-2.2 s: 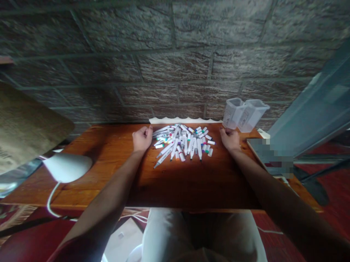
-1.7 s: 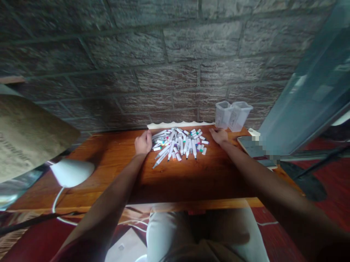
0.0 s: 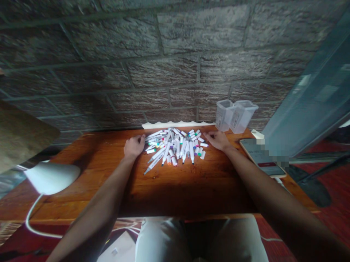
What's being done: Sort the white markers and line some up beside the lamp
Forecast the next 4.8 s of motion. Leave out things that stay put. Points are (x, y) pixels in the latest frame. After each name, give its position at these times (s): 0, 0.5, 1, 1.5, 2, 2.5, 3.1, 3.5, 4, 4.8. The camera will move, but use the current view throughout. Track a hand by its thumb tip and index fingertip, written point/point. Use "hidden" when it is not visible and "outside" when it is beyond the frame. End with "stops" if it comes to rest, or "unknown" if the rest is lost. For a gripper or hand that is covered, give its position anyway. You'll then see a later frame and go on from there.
left hand: (145, 135)/(144, 141) (144, 135)/(144, 142) (162, 139)/(158, 145) (170, 149)/(165, 151) (170, 150)/(166, 154) (163, 158)/(158, 158) (166, 152)/(163, 153) (167, 142)/(164, 145) (169, 145)/(169, 145) (171, 146)/(173, 144)
right hand: (204, 133)/(207, 141) (204, 134)/(208, 142) (204, 134)/(208, 143) (204, 135)/(208, 143) (203, 135)/(208, 143) (203, 135)/(208, 143) (203, 135)/(208, 143) (200, 130)/(204, 140) (172, 157)/(181, 155) (173, 160)/(176, 155)

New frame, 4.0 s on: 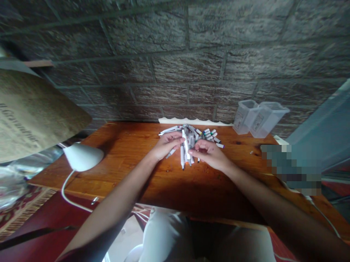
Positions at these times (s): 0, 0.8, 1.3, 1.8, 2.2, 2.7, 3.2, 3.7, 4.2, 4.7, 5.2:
white marker: (186, 145) (191, 144) (198, 139) (199, 138) (178, 128) (155, 133) (152, 134) (137, 140) stops
white marker: (171, 152) (171, 152) (171, 152) (171, 152) (171, 152) (171, 152) (171, 152) (171, 152) (175, 148) (174, 132) (163, 128)
left hand: (186, 140)/(185, 140) (188, 142)/(189, 140) (189, 141)/(186, 144) (194, 149)/(195, 147) (178, 135)/(179, 137) (157, 136)/(153, 140) (151, 137)/(150, 137) (166, 132)/(166, 133) (177, 149)/(172, 151) (173, 132)/(170, 139) (168, 131)/(168, 128)
right hand: (188, 153)/(196, 152) (189, 156)/(192, 151) (202, 140)/(198, 132) (196, 140)/(196, 144) (202, 138)/(199, 138) (201, 142)/(199, 146) (201, 143)/(199, 148) (202, 143)/(200, 146) (203, 142)/(201, 147) (203, 142)/(202, 146) (205, 140)/(203, 142)

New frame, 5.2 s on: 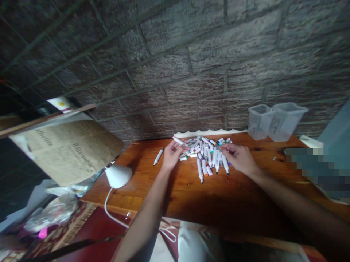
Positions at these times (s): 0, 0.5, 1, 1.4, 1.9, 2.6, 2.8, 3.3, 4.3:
white marker: (180, 142) (171, 158) (167, 150) (167, 150) (163, 151) (159, 151) (159, 152) (157, 155) (157, 155)
white marker: (200, 170) (200, 170) (200, 170) (200, 170) (200, 170) (200, 170) (200, 170) (189, 169) (200, 155)
left hand: (184, 143)/(184, 140) (171, 151)/(172, 148) (170, 152)/(166, 150) (168, 154)/(167, 152) (164, 153)/(162, 152) (159, 153)/(157, 151) (173, 144)/(171, 147) (195, 163)/(190, 164) (197, 152)/(199, 152)
right hand: (220, 148)/(219, 149) (223, 147)/(221, 148) (221, 148)/(220, 150) (221, 148)/(220, 151) (221, 149)/(221, 152) (220, 149)/(219, 153) (220, 149)/(219, 153) (219, 150)/(219, 154) (205, 167)/(202, 155)

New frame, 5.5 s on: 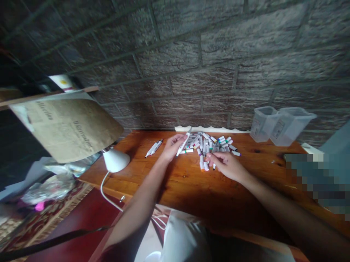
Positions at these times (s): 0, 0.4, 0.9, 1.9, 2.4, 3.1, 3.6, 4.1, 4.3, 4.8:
white marker: (183, 144) (162, 144) (159, 143) (157, 143) (153, 149) stops
white marker cap with green band: hidden (188, 151) (188, 151) (188, 151) (188, 151) (191, 151) (190, 152) (183, 158) (185, 165) (185, 165)
left hand: (185, 136)/(186, 138) (165, 143)/(161, 145) (160, 144)/(157, 142) (157, 146)/(158, 144) (185, 142)/(184, 140) (193, 147)/(190, 144) (188, 143)/(187, 143) (191, 145)/(188, 146) (191, 145)/(189, 145) (184, 145)/(182, 147)
right hand: (208, 155)/(207, 164) (208, 156)/(210, 165) (208, 157)/(211, 166) (209, 157)/(213, 166) (208, 158)/(214, 167) (207, 159)/(208, 165) (207, 159)/(209, 166) stops

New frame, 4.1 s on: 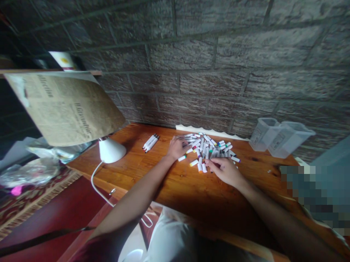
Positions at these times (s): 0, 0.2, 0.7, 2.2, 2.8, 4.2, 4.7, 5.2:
white marker: hidden hidden (178, 142) (167, 139) (163, 140) (157, 138) (159, 140) hidden
white marker cap with green band: (183, 158) (186, 167) stops
left hand: (191, 146)/(188, 146) (191, 146)/(189, 146) (184, 145)/(182, 147) (167, 139)/(166, 142) (163, 140)/(157, 135) (159, 143)/(157, 138) (159, 142)/(157, 140) (162, 143)/(158, 141)

